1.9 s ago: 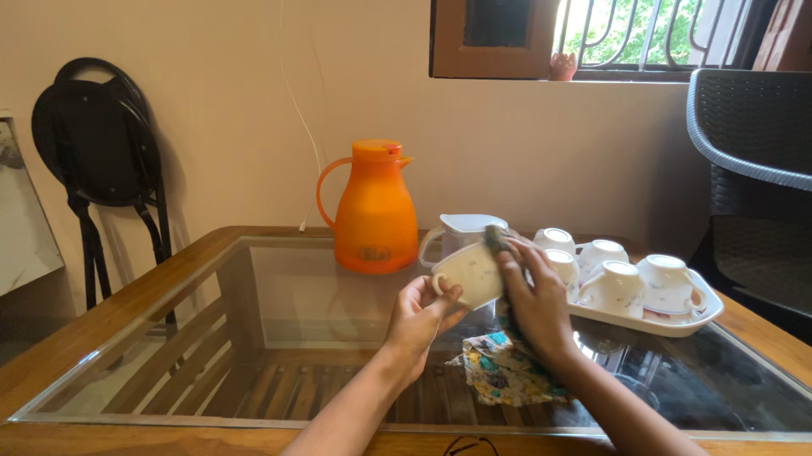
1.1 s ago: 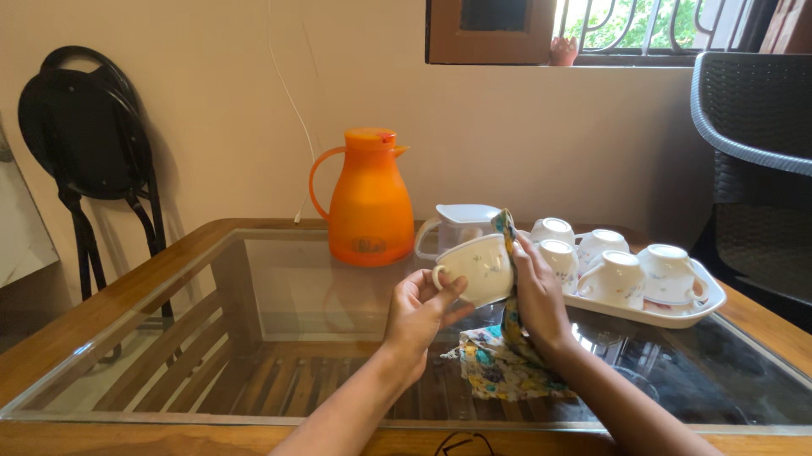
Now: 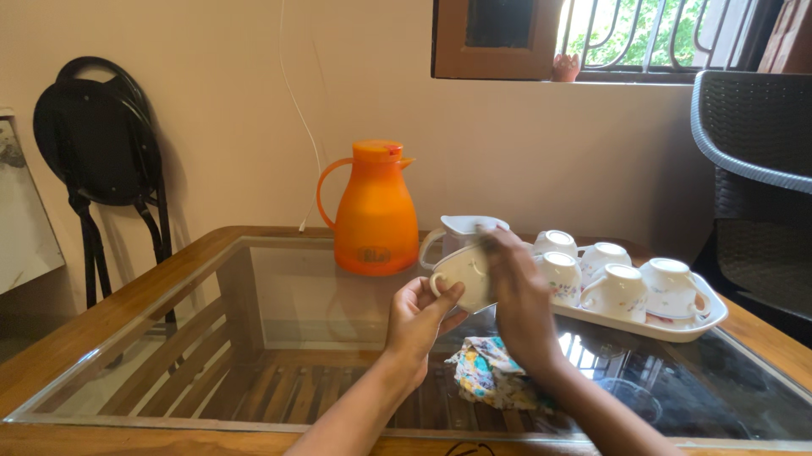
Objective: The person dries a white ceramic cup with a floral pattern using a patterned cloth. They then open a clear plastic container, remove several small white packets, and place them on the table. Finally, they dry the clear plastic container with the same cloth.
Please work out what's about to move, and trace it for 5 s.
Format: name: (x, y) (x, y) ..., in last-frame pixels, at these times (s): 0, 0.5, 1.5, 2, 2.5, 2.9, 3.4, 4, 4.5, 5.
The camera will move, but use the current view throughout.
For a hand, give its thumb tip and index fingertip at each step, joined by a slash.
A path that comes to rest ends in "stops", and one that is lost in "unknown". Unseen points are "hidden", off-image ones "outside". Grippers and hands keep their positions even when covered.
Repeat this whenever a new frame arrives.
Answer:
white floral ceramic cup: (466, 277) (441, 272) (475, 282) (482, 280) (456, 287) (486, 278) (495, 280) (483, 274) (482, 280) (454, 291)
colorful patterned cloth: (497, 360) (509, 350) (503, 360) (511, 359) (502, 362) (510, 357) (516, 357) (512, 362) (518, 362) (500, 365)
left hand: (458, 286)/(448, 292) (447, 280)/(445, 276) (462, 289)/(453, 297) (461, 290)/(445, 299) (460, 291)/(455, 291) (469, 289)/(453, 296) (474, 291)/(455, 300) (470, 286)/(451, 294) (456, 278)/(465, 271) (454, 273)/(462, 280)
right hand: (495, 265)/(486, 232) (457, 301)/(433, 267) (514, 261)/(505, 241) (523, 259)/(508, 246) (470, 280)/(459, 258) (529, 262)/(520, 238) (536, 249)/(510, 240) (511, 256)/(513, 224) (483, 276)/(499, 245) (451, 315)/(462, 245)

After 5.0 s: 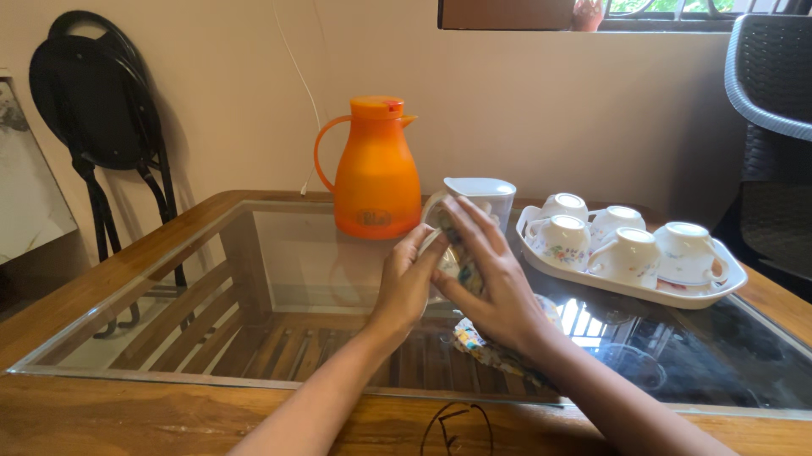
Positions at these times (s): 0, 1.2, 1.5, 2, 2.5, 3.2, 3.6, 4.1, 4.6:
white floral ceramic cup: (445, 253) (453, 272) (460, 267) (445, 268) (445, 269) (447, 268) (444, 272) (451, 271) (456, 264)
colorful patterned cloth: (488, 327) (493, 339) (499, 338) (489, 339) (487, 346) (493, 345) (482, 344) (493, 348) (499, 341)
right hand: (440, 276)/(451, 204) (463, 241)/(452, 220) (486, 226)/(469, 218) (452, 246)/(440, 217) (455, 249)/(446, 218) (469, 236)/(462, 213) (453, 250)/(439, 222) (464, 246)/(457, 222) (489, 233)/(473, 230)

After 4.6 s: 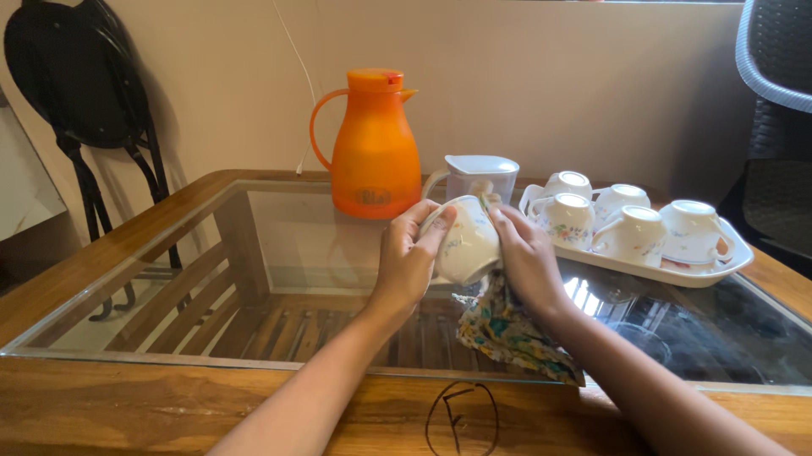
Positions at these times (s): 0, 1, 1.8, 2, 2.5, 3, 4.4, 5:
white floral ceramic cup: (463, 239) (469, 238) (462, 229) (448, 232) (477, 234) (467, 229) (450, 234) (445, 234)
left hand: (452, 208)/(459, 225) (448, 202)/(457, 225) (468, 222)/(436, 206) (460, 215)/(422, 196) (480, 233)/(445, 200) (470, 225)/(447, 199) (436, 218)/(451, 212) (434, 216)/(444, 204)
right hand: (497, 209)/(479, 206) (499, 199)/(478, 193) (448, 253)/(477, 166) (447, 258)/(468, 164) (522, 197)/(493, 189) (515, 199)/(495, 180) (494, 215)/(486, 207) (485, 231)/(481, 222)

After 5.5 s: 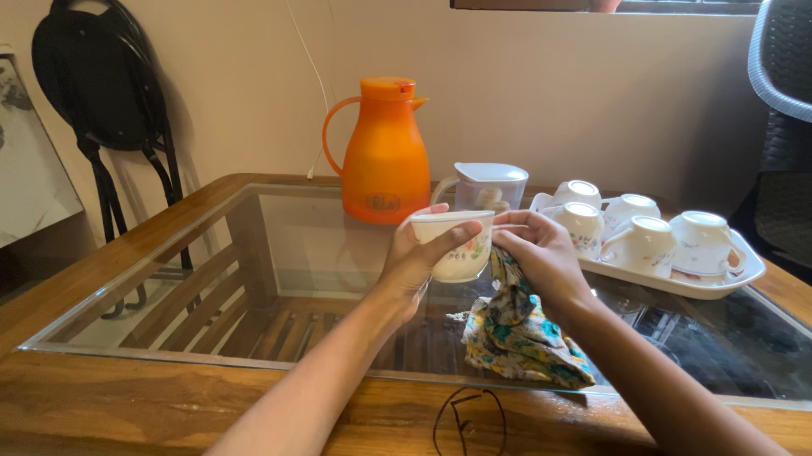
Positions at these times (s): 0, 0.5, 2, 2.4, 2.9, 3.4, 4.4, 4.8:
white floral ceramic cup: (454, 246) (459, 249) (451, 242) (412, 229) (414, 231) (423, 237) (452, 255) (421, 260)
colorful patterned cloth: (516, 323) (517, 323) (513, 321) (480, 322) (483, 321) (485, 326) (493, 326) (478, 329)
left hand: (470, 229)/(447, 207) (472, 230)/(452, 209) (452, 213)/(460, 212) (408, 195)/(419, 199) (407, 194)/(431, 199) (420, 196)/(442, 200) (457, 222)/(475, 233) (427, 215)/(449, 224)
right hand: (496, 232)/(494, 223) (505, 222)/(507, 214) (495, 229)/(487, 203) (447, 253)/(447, 205) (442, 262)/(449, 209) (449, 246)/(448, 197) (498, 221)/(480, 203) (449, 252)/(446, 205)

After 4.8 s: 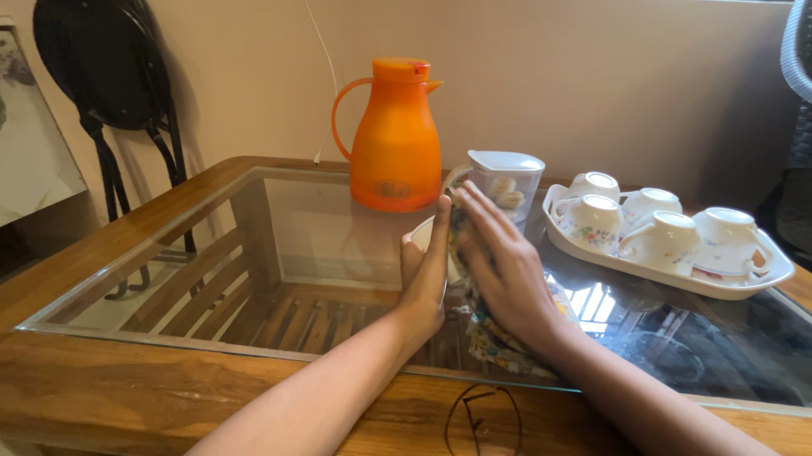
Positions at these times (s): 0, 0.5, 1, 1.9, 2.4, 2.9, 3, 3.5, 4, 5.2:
white floral ceramic cup: (435, 250) (429, 241) (465, 247) (442, 248) (443, 246) (486, 235) (482, 227) (455, 214) (485, 247) (475, 243)
colorful patterned cloth: (495, 323) (502, 330) (508, 329) (501, 331) (495, 329) (530, 319) (529, 319) (515, 337) (526, 276) (505, 307)
left hand: (443, 202)/(464, 213) (436, 204)/(446, 209) (450, 206)/(453, 221) (445, 201)/(459, 212) (446, 202)/(457, 214) (520, 279)/(475, 185) (511, 270)/(471, 180) (470, 247)/(451, 171) (500, 287)/(480, 196) (495, 276)/(488, 202)
right hand: (467, 242)/(465, 192) (453, 248)/(436, 202) (503, 227)/(483, 211) (482, 253)/(468, 197) (470, 247)/(457, 198) (515, 213)/(520, 187) (496, 227)/(495, 208) (479, 275)/(459, 235) (512, 239)/(479, 219) (514, 266)/(485, 255)

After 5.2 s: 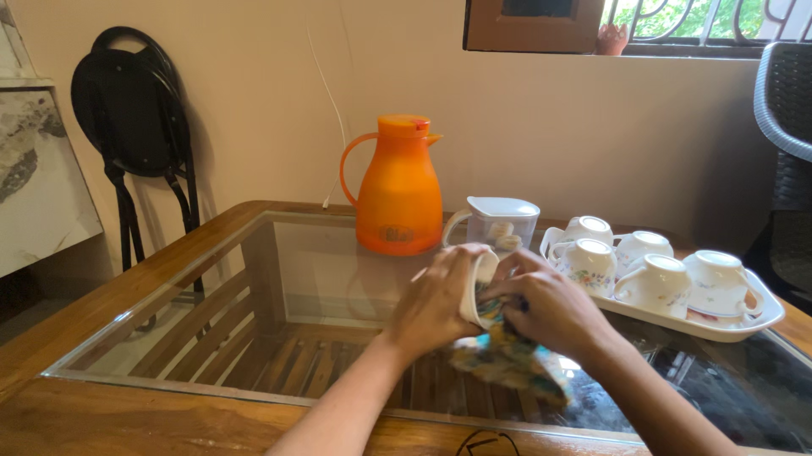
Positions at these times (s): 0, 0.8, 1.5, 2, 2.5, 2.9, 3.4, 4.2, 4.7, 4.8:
white floral ceramic cup: (475, 288) (466, 283) (474, 281) (469, 276) (474, 279) (473, 275) (468, 274) (479, 282) (459, 257) (462, 261)
colorful patterned cloth: (505, 348) (504, 351) (520, 336) (507, 370) (522, 348) (502, 391) (503, 383) (507, 372) (553, 341) (575, 322)
left hand: (494, 319)/(486, 251) (460, 286)/(480, 243) (489, 320)/(476, 239) (479, 310)/(475, 239) (490, 311)/(478, 238) (478, 309)/(479, 242) (477, 310)/(475, 237) (490, 322)/(481, 237) (470, 292)/(455, 217) (475, 299)/(459, 221)
right hand: (512, 308)/(485, 298) (500, 270)/(484, 264) (505, 289)/(491, 275) (495, 311)/(478, 296) (505, 299)/(497, 278) (489, 308)/(479, 286) (493, 303)/(488, 281) (515, 289)/(486, 267) (601, 225)/(613, 207) (614, 222)/(629, 203)

